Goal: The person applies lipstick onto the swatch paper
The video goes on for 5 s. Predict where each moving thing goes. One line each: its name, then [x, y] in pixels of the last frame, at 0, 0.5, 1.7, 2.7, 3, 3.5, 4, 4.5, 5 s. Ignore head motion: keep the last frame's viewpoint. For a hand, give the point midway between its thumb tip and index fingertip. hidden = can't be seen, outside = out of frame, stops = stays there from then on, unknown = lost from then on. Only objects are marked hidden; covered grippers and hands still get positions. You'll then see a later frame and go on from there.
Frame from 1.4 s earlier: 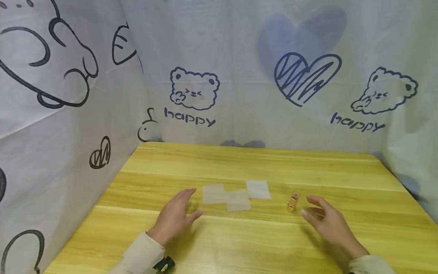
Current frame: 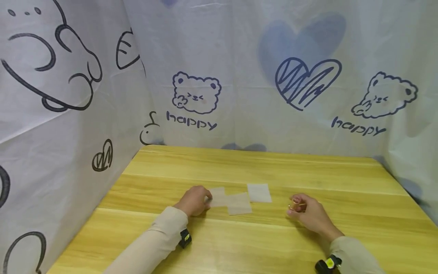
red lipstick in metallic tube: [293, 206] [293, 206] [291, 199] [270, 197] [266, 198] [259, 199] [256, 201] [257, 201] [263, 200]
clear lipstick cap: [294, 200] [294, 200] [284, 193] [260, 193] [255, 196] [247, 198] [244, 201] [242, 201] [239, 200]
left hand: [210, 199] [208, 203] [216, 201] [238, 196] [242, 194] [246, 196] [246, 201] [241, 201] [238, 199]
right hand: [283, 201] [284, 204] [276, 195] [262, 196] [258, 196] [251, 197] [248, 199] [252, 199] [257, 198]

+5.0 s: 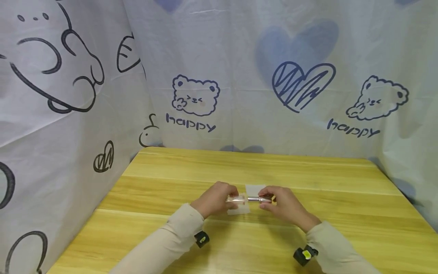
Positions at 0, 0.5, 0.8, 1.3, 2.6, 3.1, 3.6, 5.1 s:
red lipstick in metallic tube: [261, 199] [264, 199] [264, 198] [265, 197] [264, 197] [263, 195] [258, 193] [250, 191]
clear lipstick cap: [237, 199] [236, 201] [237, 200] [236, 206] [234, 220] stops
left hand: [236, 199] [234, 201] [234, 202] [234, 208] [233, 220] [237, 216] [242, 195] [244, 185]
right hand: [255, 198] [259, 198] [260, 196] [259, 196] [258, 197] [258, 196] [254, 193] [246, 191]

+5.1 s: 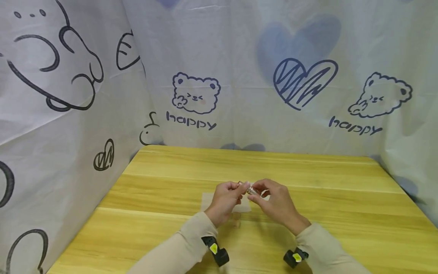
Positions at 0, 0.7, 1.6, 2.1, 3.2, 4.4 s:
red lipstick in metallic tube: [251, 190] [250, 188] [249, 185] [250, 186] [246, 185] [240, 182]
left hand: [244, 183] [245, 182] [241, 178] [242, 179] [241, 178] [232, 183]
right hand: [247, 190] [249, 185] [247, 186] [247, 186] [245, 184] [238, 182]

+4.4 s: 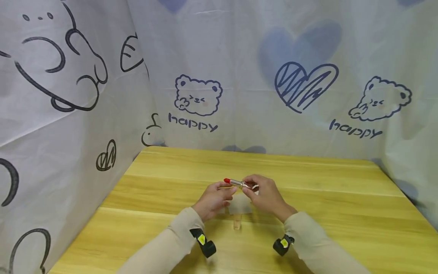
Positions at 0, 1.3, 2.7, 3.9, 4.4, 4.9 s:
red lipstick in metallic tube: [241, 183] [231, 189] [227, 189] stops
left hand: [233, 184] [209, 199] [209, 195] stops
right hand: [239, 183] [230, 187] [227, 186] stops

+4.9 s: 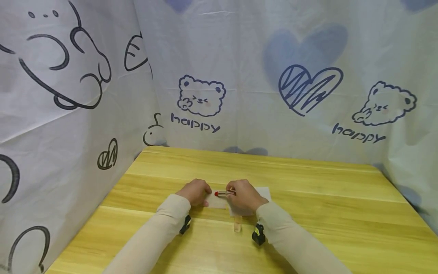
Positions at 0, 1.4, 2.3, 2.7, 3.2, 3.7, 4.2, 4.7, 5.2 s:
red lipstick in metallic tube: [226, 193] [224, 200] [225, 200] [229, 195] [238, 192] [247, 189] stops
translucent swatch paper square: [237, 211] [237, 211] [237, 211] [237, 211] [237, 211] [237, 211] [243, 207] [243, 203] [243, 202]
left hand: [209, 195] [209, 195] [209, 196] [209, 197] [208, 197] [213, 195] [230, 200] stops
right hand: [225, 190] [223, 196] [225, 197] [228, 193] [237, 190] [245, 188] stops

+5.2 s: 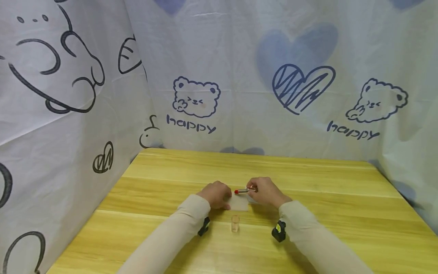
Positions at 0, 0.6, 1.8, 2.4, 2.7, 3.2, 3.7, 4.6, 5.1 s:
red lipstick in metallic tube: [246, 190] [246, 192] [246, 194] [246, 195] [246, 196] [246, 199] [246, 202] [249, 200] [256, 190]
right hand: [244, 188] [243, 188] [244, 190] [244, 193] [243, 194] [244, 196] [245, 198] [248, 196] [254, 188]

